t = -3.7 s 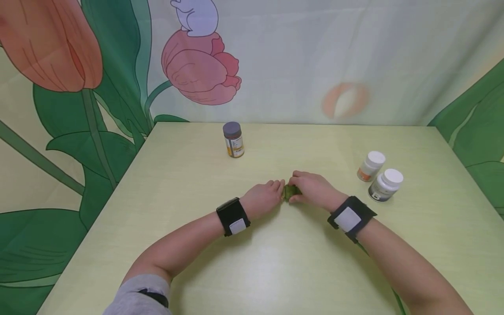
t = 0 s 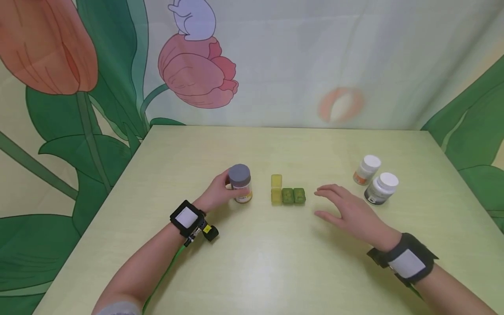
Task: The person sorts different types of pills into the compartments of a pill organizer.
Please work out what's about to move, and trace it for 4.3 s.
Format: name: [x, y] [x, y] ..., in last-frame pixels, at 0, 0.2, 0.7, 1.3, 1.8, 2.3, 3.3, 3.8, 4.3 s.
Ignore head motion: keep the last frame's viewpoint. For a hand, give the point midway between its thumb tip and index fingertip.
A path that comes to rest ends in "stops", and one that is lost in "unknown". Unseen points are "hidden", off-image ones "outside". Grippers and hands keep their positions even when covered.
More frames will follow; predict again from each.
pill bottle with yellow and white label: [243, 191] [250, 204] [282, 224] [293, 226] stops
gray bottle cap with orange inside: [239, 173] [247, 186] [282, 206] [296, 209] stops
left hand: [247, 179] [255, 193] [287, 214] [299, 219] stops
right hand: [313, 202] [313, 202] [301, 205] [288, 210] [287, 210] [300, 206] [284, 212] [294, 206] [305, 208]

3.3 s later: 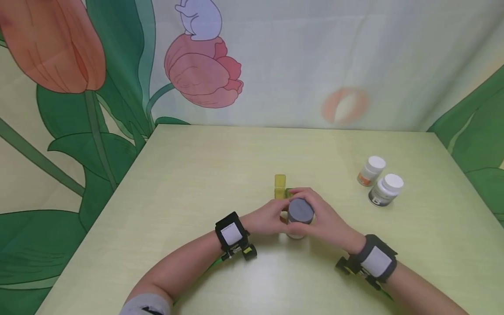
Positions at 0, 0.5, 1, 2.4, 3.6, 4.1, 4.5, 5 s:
gray bottle cap with orange inside: [300, 210] [301, 210] [301, 210] [302, 211] [301, 211] [302, 208] [320, 190] [334, 219]
right hand: [287, 212] [298, 206] [309, 208] [290, 212] [294, 210] [292, 206] [315, 189] [324, 217]

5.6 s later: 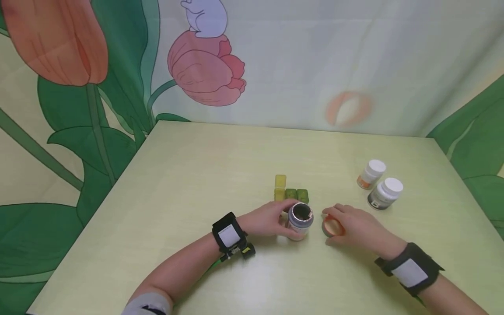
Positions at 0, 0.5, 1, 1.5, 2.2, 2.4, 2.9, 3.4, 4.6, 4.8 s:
pill bottle with yellow and white label: [298, 223] [299, 224] [299, 224] [302, 216] [297, 189] [293, 190] [292, 188] [291, 188] [309, 186] [312, 196]
left hand: [300, 219] [272, 183] [280, 189] [280, 193] stops
right hand: [321, 224] [307, 212] [293, 217] [294, 204] [291, 189] [288, 190] [288, 188] [288, 185] [301, 185] [301, 192]

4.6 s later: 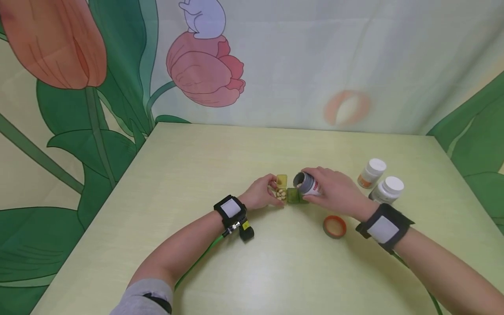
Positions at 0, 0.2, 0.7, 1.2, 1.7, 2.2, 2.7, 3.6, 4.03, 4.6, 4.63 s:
pill bottle with yellow and white label: [310, 186] [313, 196] [299, 226] [300, 227] [300, 227] [300, 227] [300, 227] [298, 230] stops
gray bottle cap with orange inside: [334, 227] [334, 227] [334, 227] [334, 227] [334, 227] [334, 227] [330, 211] [303, 210] [303, 215] stops
left hand: [280, 194] [281, 194] [281, 194] [275, 185] [293, 204] [304, 223] stops
right hand: [301, 185] [302, 192] [294, 219] [311, 214] [325, 218] [326, 226] [323, 210] [304, 209] [304, 213] [298, 211] [297, 211]

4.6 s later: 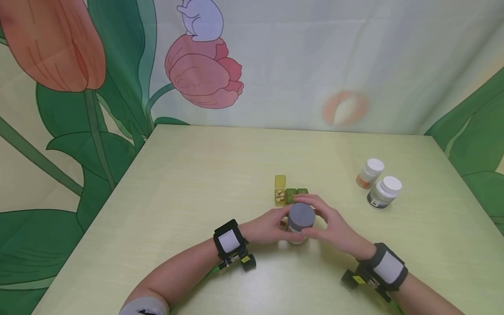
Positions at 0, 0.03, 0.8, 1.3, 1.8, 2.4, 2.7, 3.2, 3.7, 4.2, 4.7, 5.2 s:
pill bottle with yellow and white label: [297, 233] [297, 233] [297, 233] [297, 234] [298, 233] [297, 233] [297, 233] [298, 233] [298, 234] [297, 232] [311, 229] [337, 196]
gray bottle cap with orange inside: [301, 215] [301, 215] [301, 215] [302, 215] [301, 216] [301, 216] [301, 216] [302, 216] [302, 217] [301, 215] [318, 213] [347, 180]
left hand: [303, 224] [303, 224] [303, 224] [303, 224] [303, 223] [303, 224] [302, 223] [304, 224] [303, 224] [303, 223] [289, 215] [269, 202]
right hand: [296, 211] [296, 212] [304, 207] [292, 208] [309, 212] [295, 209] [289, 215] [302, 216] [299, 214] [295, 215] [312, 211] [339, 179]

